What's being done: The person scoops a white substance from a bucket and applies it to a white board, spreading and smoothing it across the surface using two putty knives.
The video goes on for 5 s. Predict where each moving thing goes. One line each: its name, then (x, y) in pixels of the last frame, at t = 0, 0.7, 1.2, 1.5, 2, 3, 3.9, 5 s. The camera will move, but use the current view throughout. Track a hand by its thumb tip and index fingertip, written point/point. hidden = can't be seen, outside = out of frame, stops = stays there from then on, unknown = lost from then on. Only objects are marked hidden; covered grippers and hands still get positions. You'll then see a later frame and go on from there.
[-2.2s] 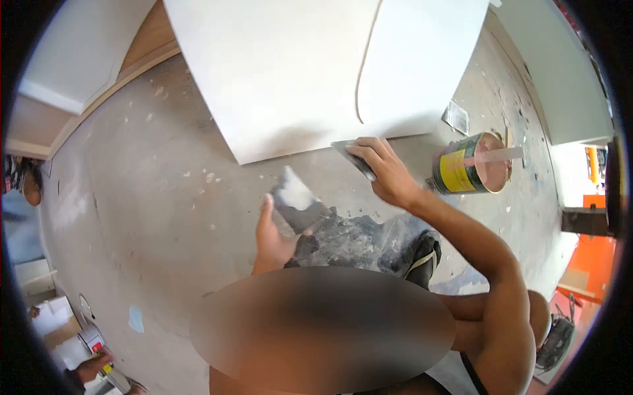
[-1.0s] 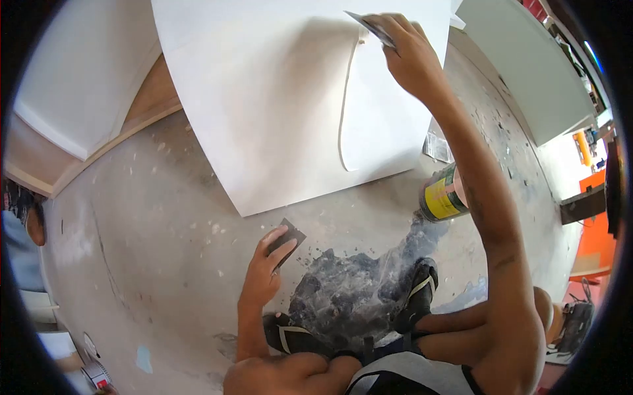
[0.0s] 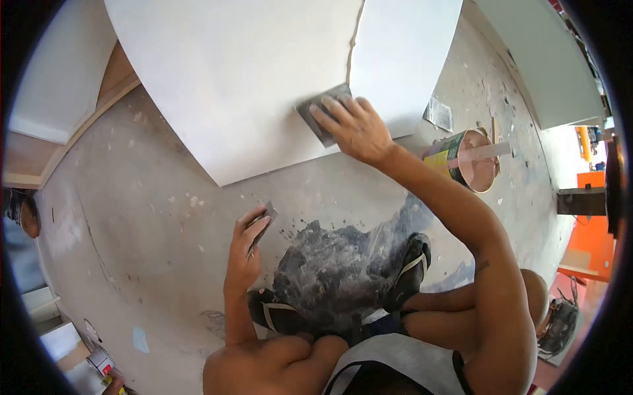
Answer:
metal putty knife: (262, 223) (259, 225) (290, 216) (240, 203) (272, 218) (271, 232) (270, 234) (321, 210)
metal putty knife: (325, 113) (367, 154) (322, 232) (338, 163) (397, 30) (347, 54) (387, 155) (440, 158)
left hand: (254, 246)/(270, 220) (256, 246)/(252, 212) (262, 204)/(285, 197) (228, 221)/(235, 192) (259, 241)/(287, 224) (265, 245)/(277, 222) (268, 250)/(266, 220) (294, 257)/(307, 178)
right hand: (335, 125)/(318, 105) (371, 167)/(358, 155) (319, 245)/(301, 226) (334, 186)/(322, 169) (400, 61)/(391, 33) (363, 70)/(340, 45) (391, 167)/(380, 152) (439, 162)/(440, 142)

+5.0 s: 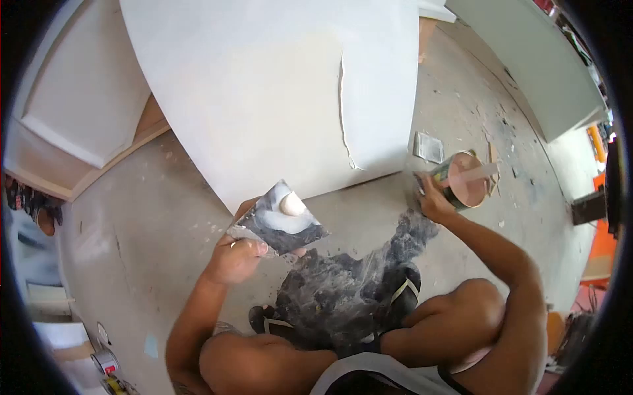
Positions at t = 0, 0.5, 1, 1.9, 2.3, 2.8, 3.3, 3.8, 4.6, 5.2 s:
metal putty knife: (280, 219) (411, 188) (343, 213) (323, 227) (320, 229) (320, 230) (368, 229) (374, 192) (366, 211) (356, 214)
metal putty knife: (419, 188) (436, 186) (387, 57) (339, 106) (352, 165) (374, 181) (408, 201) (423, 180) (371, 56) (362, 107)
left hand: (260, 246)/(273, 200) (406, 202)/(430, 170) (338, 236)/(352, 204) (324, 242)/(327, 211) (321, 247)/(321, 215) (322, 249)/(318, 216) (347, 227)/(358, 218) (371, 207)/(369, 185) (355, 234)/(377, 209) (346, 237)/(364, 209)
right hand: (419, 191)/(418, 173) (448, 184)/(437, 177) (401, 72)/(390, 59) (349, 114)/(333, 97) (360, 172)/(344, 159) (382, 189)/(367, 179) (404, 210)/(394, 196) (426, 189)/(422, 176) (385, 64)/(371, 48) (371, 114)/(358, 98)

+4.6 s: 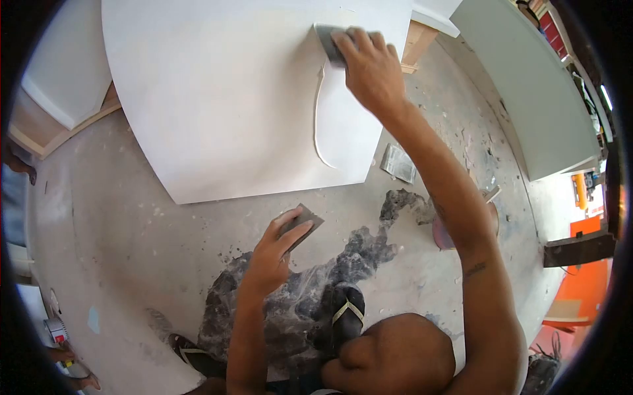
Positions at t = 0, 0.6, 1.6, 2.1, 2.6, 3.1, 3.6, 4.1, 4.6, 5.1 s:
metal putty knife: (300, 226) (289, 227) (288, 229) (334, 249) (319, 217) (310, 228) (305, 230) (301, 230) (298, 231) (334, 240)
metal putty knife: (339, 44) (320, 103) (365, 193) (332, 215) (379, 195) (345, 62) (347, 74) (344, 165) (372, 188) (368, 257)
left hand: (284, 249)/(311, 226) (275, 250)/(297, 223) (283, 248)/(285, 218) (297, 231)/(318, 222) (300, 242)/(332, 221) (295, 251)/(318, 225) (291, 249)/(312, 221) (288, 247)/(307, 221) (292, 249)/(303, 215) (306, 227)/(327, 221)
right hand: (356, 56)/(341, 35) (330, 113)/(316, 92) (370, 202)/(360, 189) (347, 242)/(342, 219) (393, 185)/(375, 182) (368, 65)/(356, 47) (357, 84)/(347, 64) (351, 176)/(341, 159) (376, 197)/(366, 183) (359, 260)/(364, 249)

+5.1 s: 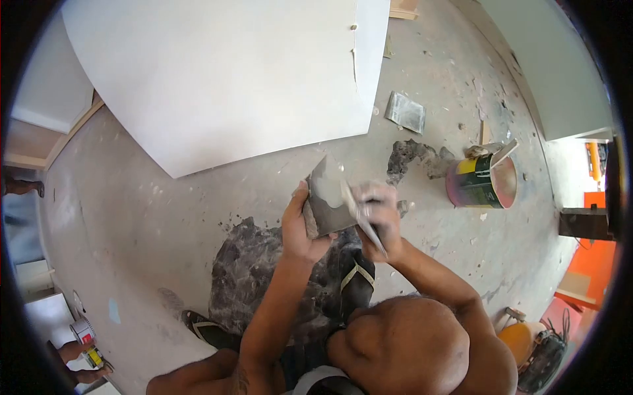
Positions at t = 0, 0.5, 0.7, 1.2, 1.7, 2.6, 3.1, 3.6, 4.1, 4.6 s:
metal putty knife: (327, 199) (322, 186) (327, 188) (309, 194) (302, 191) (299, 186) (312, 199) (298, 190) (284, 189) (317, 190)
metal putty knife: (364, 219) (360, 178) (404, 106) (361, 3) outside (347, 143) (343, 131) (341, 12) (350, 117) (375, 183)
left hand: (295, 187)/(318, 179) (319, 201)/(325, 172) (306, 211)/(336, 190) (295, 214)/(317, 186) (292, 211)/(310, 181) (288, 196)/(295, 174) (270, 184)/(293, 163) (252, 184)/(273, 164) (244, 183)/(264, 163) (275, 177)/(303, 166)
right hand: (355, 223)/(358, 210) (380, 175)/(364, 170) (412, 112)/(395, 101) (382, 10)/outside (385, 13)/outside (350, 159)/(350, 137) (349, 146)/(330, 118) (358, 25)/(336, 1) (356, 130)/(342, 110) (359, 192)/(354, 172)

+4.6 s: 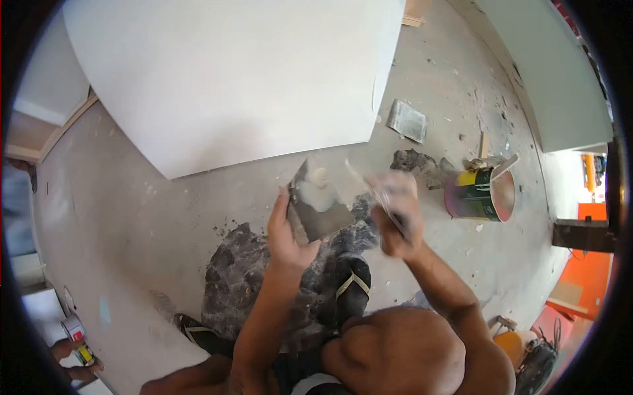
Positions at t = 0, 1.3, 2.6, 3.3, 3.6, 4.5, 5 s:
metal putty knife: (319, 202) (283, 197) (281, 192) (314, 200) (320, 208) (297, 193) (317, 200)
metal putty knife: (381, 200) outside (373, 106) (368, 235) (367, 79) (358, 115) (373, 153)
left hand: (276, 188)/(305, 177) (277, 214)/(289, 180) (277, 212)/(277, 177) (293, 189)/(319, 182) (264, 193)/(302, 175) (251, 183)/(278, 170) (276, 188)/(305, 179)
right hand: (363, 208)/(361, 189) (417, 11)/outside (378, 124)/(373, 95) (361, 232)/(359, 209) (386, 100)/(364, 69) (366, 127)/(353, 105) (379, 169)/(374, 146)

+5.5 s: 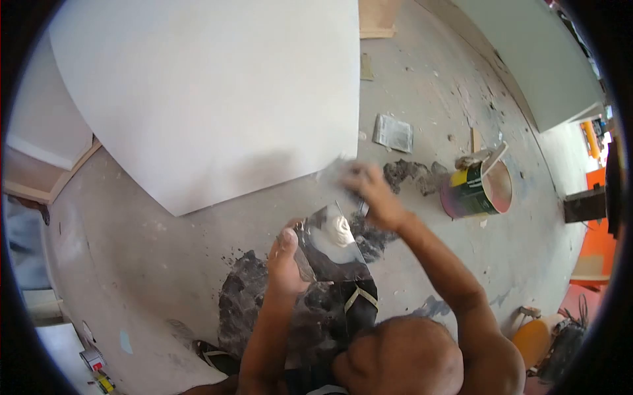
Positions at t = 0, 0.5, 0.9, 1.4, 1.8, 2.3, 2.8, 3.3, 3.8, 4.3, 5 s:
metal putty knife: (331, 246) (301, 238) (282, 234) (300, 234) (331, 242) (354, 232) (375, 208) (401, 181) (409, 224) (405, 203) (410, 202)
metal putty knife: (343, 183) (312, 31) (346, 144) (383, 180) (339, 197) (420, 173) (480, 222) (453, 215) (455, 196) (443, 237) (486, 225)
left hand: (279, 229)/(307, 211) (256, 228)/(279, 214) (246, 230)/(262, 214) (260, 224)/(286, 213) (287, 224)/(314, 208) (308, 215)/(338, 199) (334, 196)/(360, 183) (357, 177)/(373, 160) (413, 215)/(410, 199) (379, 185)/(401, 183) (389, 190)/(405, 184)
right hand: (355, 190)/(336, 170) (332, 33)/(309, 12) (355, 153)/(339, 136) (385, 194)/(378, 169) (349, 224)/(337, 210) (417, 186)/(413, 168) (456, 229)/(449, 198) (477, 220)/(463, 212) (471, 198)/(458, 191) (441, 240)/(444, 207) (449, 232)/(458, 197)

